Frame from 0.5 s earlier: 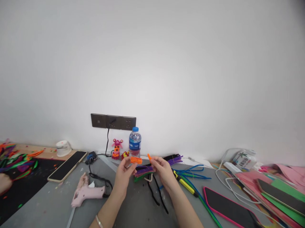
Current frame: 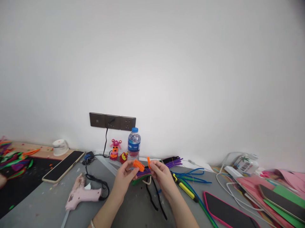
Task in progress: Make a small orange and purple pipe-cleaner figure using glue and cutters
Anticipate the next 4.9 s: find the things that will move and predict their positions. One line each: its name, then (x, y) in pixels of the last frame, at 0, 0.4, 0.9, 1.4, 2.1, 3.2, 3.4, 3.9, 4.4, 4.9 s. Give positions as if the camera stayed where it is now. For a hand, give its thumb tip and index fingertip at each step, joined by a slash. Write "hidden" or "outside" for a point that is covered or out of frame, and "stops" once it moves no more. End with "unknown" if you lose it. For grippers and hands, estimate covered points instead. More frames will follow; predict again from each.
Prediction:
short orange pipe-cleaner piece: (149, 162) (151, 160) (155, 161) (151, 160) (151, 161) (155, 165) (155, 165) (152, 162) (155, 165) (151, 168)
right hand: (150, 163)/(150, 166) (152, 163)/(155, 167) (153, 162)/(153, 163) (153, 162)/(153, 162) (152, 163)/(153, 162) (154, 164)/(155, 166) (154, 163)/(156, 166) (153, 162)/(152, 159) (154, 163)/(154, 165) (154, 165)/(150, 166)

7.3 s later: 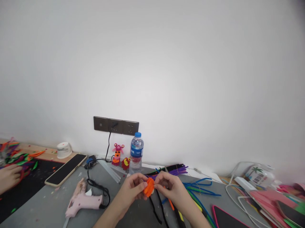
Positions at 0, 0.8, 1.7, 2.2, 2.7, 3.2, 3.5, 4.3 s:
folded orange pipe-cleaner body: (149, 187) (147, 184) (147, 179) (147, 179) (148, 179) (146, 180) (144, 178) (144, 178)
left hand: (148, 182)/(148, 182) (146, 178)/(149, 182) (149, 183)/(148, 177) (150, 184)/(148, 177) (150, 183)/(148, 177) (145, 184)/(147, 179) (145, 183)/(145, 177) (144, 182)/(144, 175)
right hand: (153, 185)/(155, 185) (155, 183)/(155, 186) (171, 166)/(172, 174) (162, 170)/(160, 176) (162, 173)/(164, 181) (155, 173)/(157, 181) (160, 170)/(159, 178) (162, 172)/(164, 179)

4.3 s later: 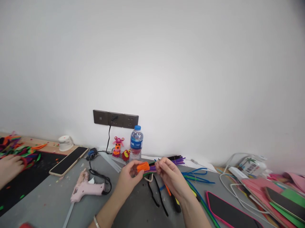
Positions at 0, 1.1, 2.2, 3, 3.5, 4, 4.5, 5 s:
folded orange pipe-cleaner body: (143, 167) (142, 166) (142, 165) (141, 167) (140, 164) (143, 166) (140, 162) (140, 161)
left hand: (143, 171)/(143, 165) (142, 169)/(142, 163) (143, 168)/(143, 163) (142, 168)/(141, 164) (140, 166)/(141, 162) (142, 170)/(143, 164) (140, 164)/(140, 159) (140, 163)/(139, 158)
right hand: (160, 161)/(162, 168) (161, 158)/(165, 167) (156, 165)/(159, 169) (153, 163)/(157, 168) (148, 165)/(153, 169) (151, 162)/(154, 168) (151, 164)/(154, 167) (150, 161)/(149, 157)

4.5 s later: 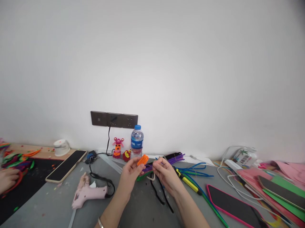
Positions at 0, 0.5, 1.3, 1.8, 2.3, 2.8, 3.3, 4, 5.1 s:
left hand: (144, 162)/(142, 158) (143, 162)/(142, 157) (142, 162)/(141, 157) (145, 167)/(145, 162) (145, 167)/(145, 161) (144, 167)/(144, 162) (144, 166)/(144, 161) (143, 166)/(142, 163) (143, 170)/(145, 166)
right hand: (154, 162)/(157, 165) (153, 160)/(151, 156) (142, 184)/(143, 180) (147, 168)/(146, 156) (149, 169)/(147, 162) (149, 166)/(146, 163) (149, 166)/(149, 164) (149, 166)/(147, 165) (151, 162)/(149, 168)

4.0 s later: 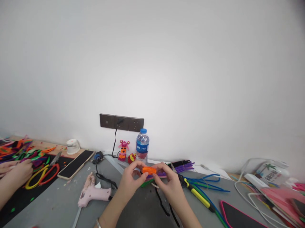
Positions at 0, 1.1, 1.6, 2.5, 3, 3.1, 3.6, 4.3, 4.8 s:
left hand: (147, 172)/(147, 169) (147, 176)/(149, 172) (147, 173)/(146, 170) (148, 176)/(149, 170) (148, 176)/(148, 172) (149, 176)/(148, 172) (148, 174)/(148, 172) (148, 173)/(147, 169) (151, 178)/(151, 171)

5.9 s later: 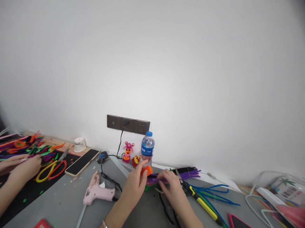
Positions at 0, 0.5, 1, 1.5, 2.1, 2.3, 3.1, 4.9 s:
folded orange pipe-cleaner body: (148, 170) (144, 174) (147, 182) (145, 179) (142, 178) (141, 176) (140, 174) (134, 175)
left hand: (146, 171)/(149, 161) (148, 179)/(150, 170) (153, 181)/(155, 183) (152, 179)/(153, 183) (149, 178)/(149, 183) (148, 176)/(148, 181) (146, 170)/(147, 174) (135, 177)/(135, 175)
right hand: (161, 180)/(158, 182) (163, 179)/(162, 180) (163, 182)/(160, 183) (165, 182)/(161, 181) (167, 179)/(164, 180) (166, 178)/(164, 179) (165, 180)/(161, 178) (165, 179)/(161, 176)

